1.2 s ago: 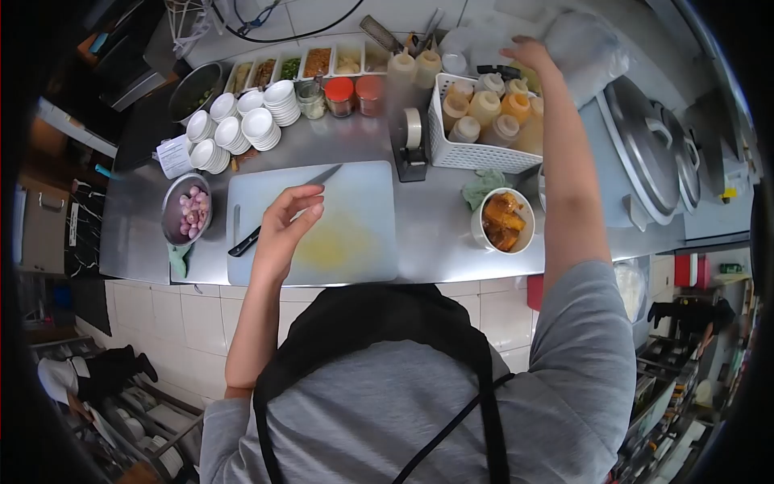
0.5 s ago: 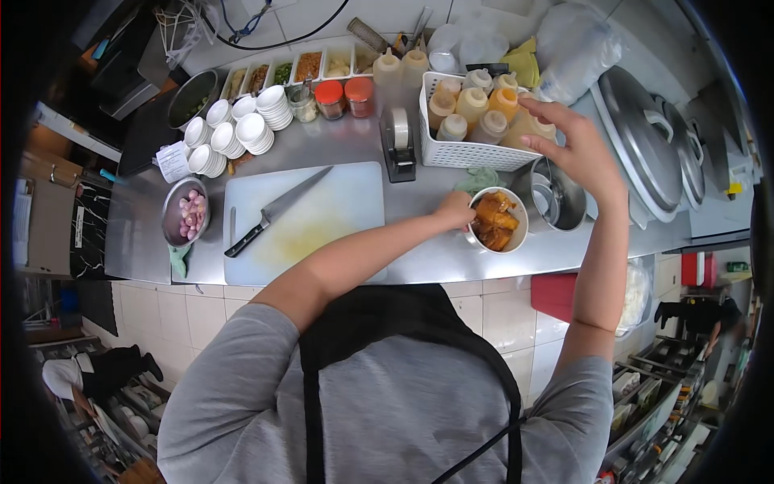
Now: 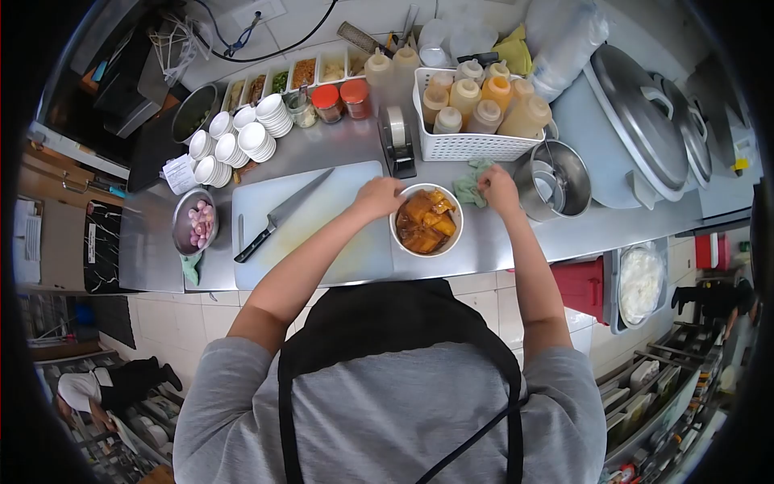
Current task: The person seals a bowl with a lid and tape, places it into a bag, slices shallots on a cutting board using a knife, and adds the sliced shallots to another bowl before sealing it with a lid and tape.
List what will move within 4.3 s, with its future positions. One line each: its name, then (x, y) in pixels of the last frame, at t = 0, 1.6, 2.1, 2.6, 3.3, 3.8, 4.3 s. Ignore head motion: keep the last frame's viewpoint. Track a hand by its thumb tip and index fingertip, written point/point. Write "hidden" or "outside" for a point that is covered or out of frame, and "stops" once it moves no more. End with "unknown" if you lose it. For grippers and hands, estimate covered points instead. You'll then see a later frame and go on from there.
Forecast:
small green cloth: (473, 185) (490, 205) stops
left hand: (400, 199)/(404, 192) (318, 168)/(321, 155) unknown

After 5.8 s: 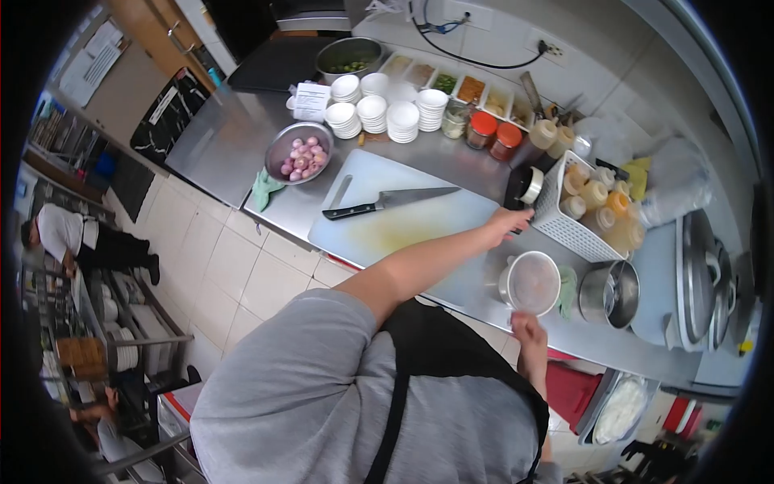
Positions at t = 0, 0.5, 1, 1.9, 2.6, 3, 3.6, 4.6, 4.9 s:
white paper bowl of food: (527, 283) (527, 283) (530, 296) (531, 293) (428, 257) (249, 237) (216, 181) hidden hidden
clear round plastic lid: (532, 283) (532, 283) (530, 295) (534, 291) (428, 253) (252, 236) (216, 174) hidden hidden
small green cloth: (567, 290) (567, 290) (567, 290) (564, 278) (552, 274) (559, 277) stops
left hand: (528, 214)/(527, 224) (535, 226)/(534, 220) (539, 258)/(540, 252) (513, 282)/(510, 273) (392, 260)/(391, 257) (242, 255)/(240, 252) (217, 190)/(220, 193) (286, 331)/(289, 334) (291, 325)/(295, 328)
right hand: (516, 317)/(512, 315) (514, 330)/(512, 334) (512, 327)/(516, 331) (566, 298)/(567, 290) (564, 287)/(567, 282) (504, 253)/(514, 237) (314, 318)/(313, 310) (367, 257)/(368, 252) (371, 257)/(376, 253)

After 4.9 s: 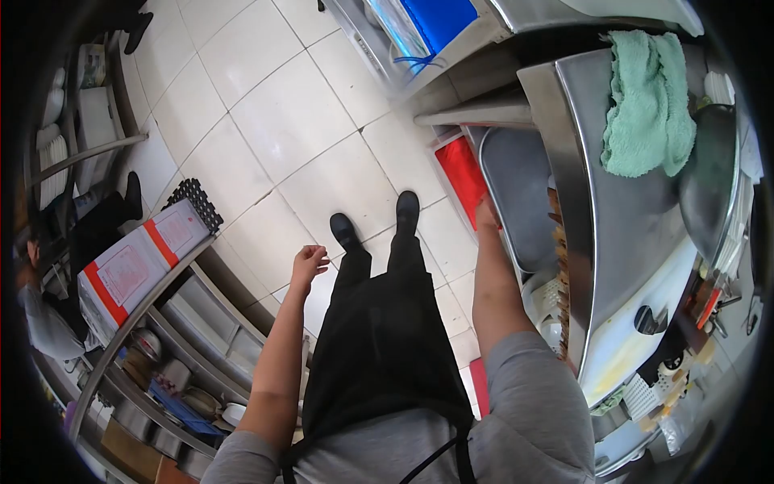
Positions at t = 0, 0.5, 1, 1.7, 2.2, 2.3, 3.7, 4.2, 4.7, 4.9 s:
red carrier bag: (463, 177) (464, 174) (465, 178) (441, 319) hidden hidden outside outside outside hidden
left hand: (322, 247)/(323, 249) (326, 254)/(327, 257) (319, 265)/(318, 266) (430, 344)/(440, 327) unknown
right hand: (479, 193)/(488, 192) (475, 193)/(481, 191) (484, 199)/(489, 201) (450, 360)/(462, 346) outside outside (639, 461)/(668, 453) (658, 469)/(657, 454) unknown

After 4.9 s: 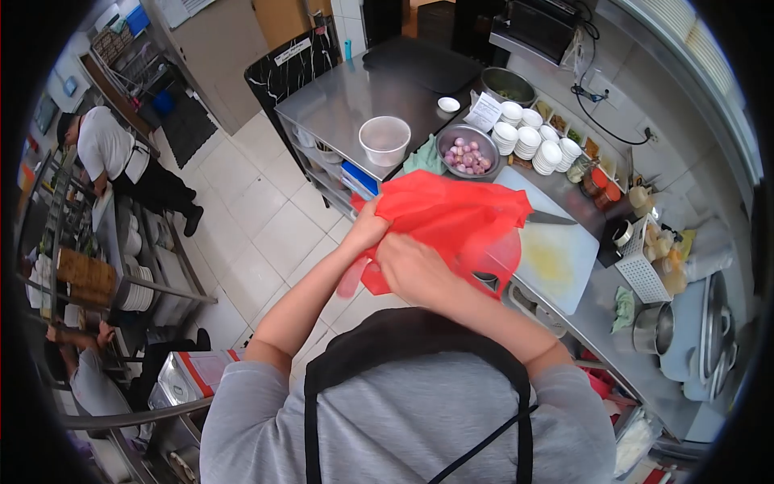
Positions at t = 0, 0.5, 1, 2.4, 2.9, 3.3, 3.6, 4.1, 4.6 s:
white paper bowl of food: (385, 140) (385, 140) (385, 140) (381, 125) (349, 99) (340, 94) (333, 91) hidden hidden
clear round plastic lid: (385, 133) (385, 133) (385, 133) (381, 127) (351, 101) (342, 96) (336, 93) hidden hidden
red carrier bag: (447, 220) (304, 285) (388, 266) (357, 136) (328, 97) (324, 99) (325, 105) (319, 96) (311, 93)
left hand: (392, 216)/(394, 198) (244, 252)/(243, 249) (312, 291)/(318, 274) (358, 97)/(380, 95) (272, 70)/(291, 52) (265, 90)/(272, 72) (277, 87)/(287, 69) (257, 76)/(261, 61) (254, 94)/(255, 78)
right hand: (396, 255)/(394, 249) (368, 310)/(380, 312) (445, 265)/(446, 236) (401, 127)/(396, 122) (374, 82)/(374, 86) (348, 69)/(355, 71) (345, 76)/(352, 77) (344, 83)/(352, 82) (320, 99)/(321, 95)

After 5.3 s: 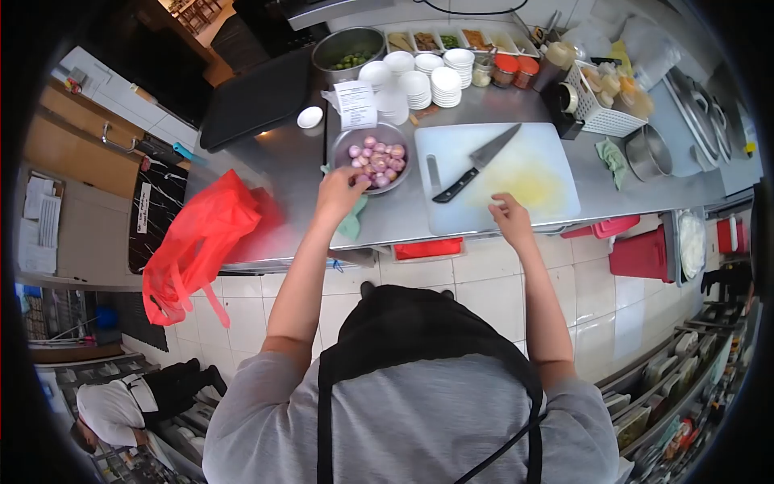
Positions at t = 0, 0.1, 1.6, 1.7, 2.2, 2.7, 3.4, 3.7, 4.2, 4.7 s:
black-handled chef's knife: (480, 162) (480, 162) (519, 164) (517, 163) stops
peeled shallot: hidden (370, 168) (516, 158) (516, 158) (514, 156) (513, 156) (509, 155) (509, 161) (517, 161) (518, 161)
left hand: (366, 184)/(359, 173) (380, 176)/(373, 166) (516, 160)/(517, 154) (515, 159)/(515, 154) (516, 157)/(516, 152) (514, 156)/(514, 152) (509, 159)/(508, 152) (510, 162)/(512, 156) (518, 161)/(519, 158) (518, 160)/(518, 158)
right hand: (489, 205)/(495, 197) (485, 195)/(493, 187) (543, 189)/(539, 171) (540, 189)/(539, 176) (535, 178)/(536, 173) (531, 170)/(536, 165) (536, 187)/(534, 170) (540, 183)/(544, 180) (536, 187)/(542, 184) (530, 177)/(538, 175)

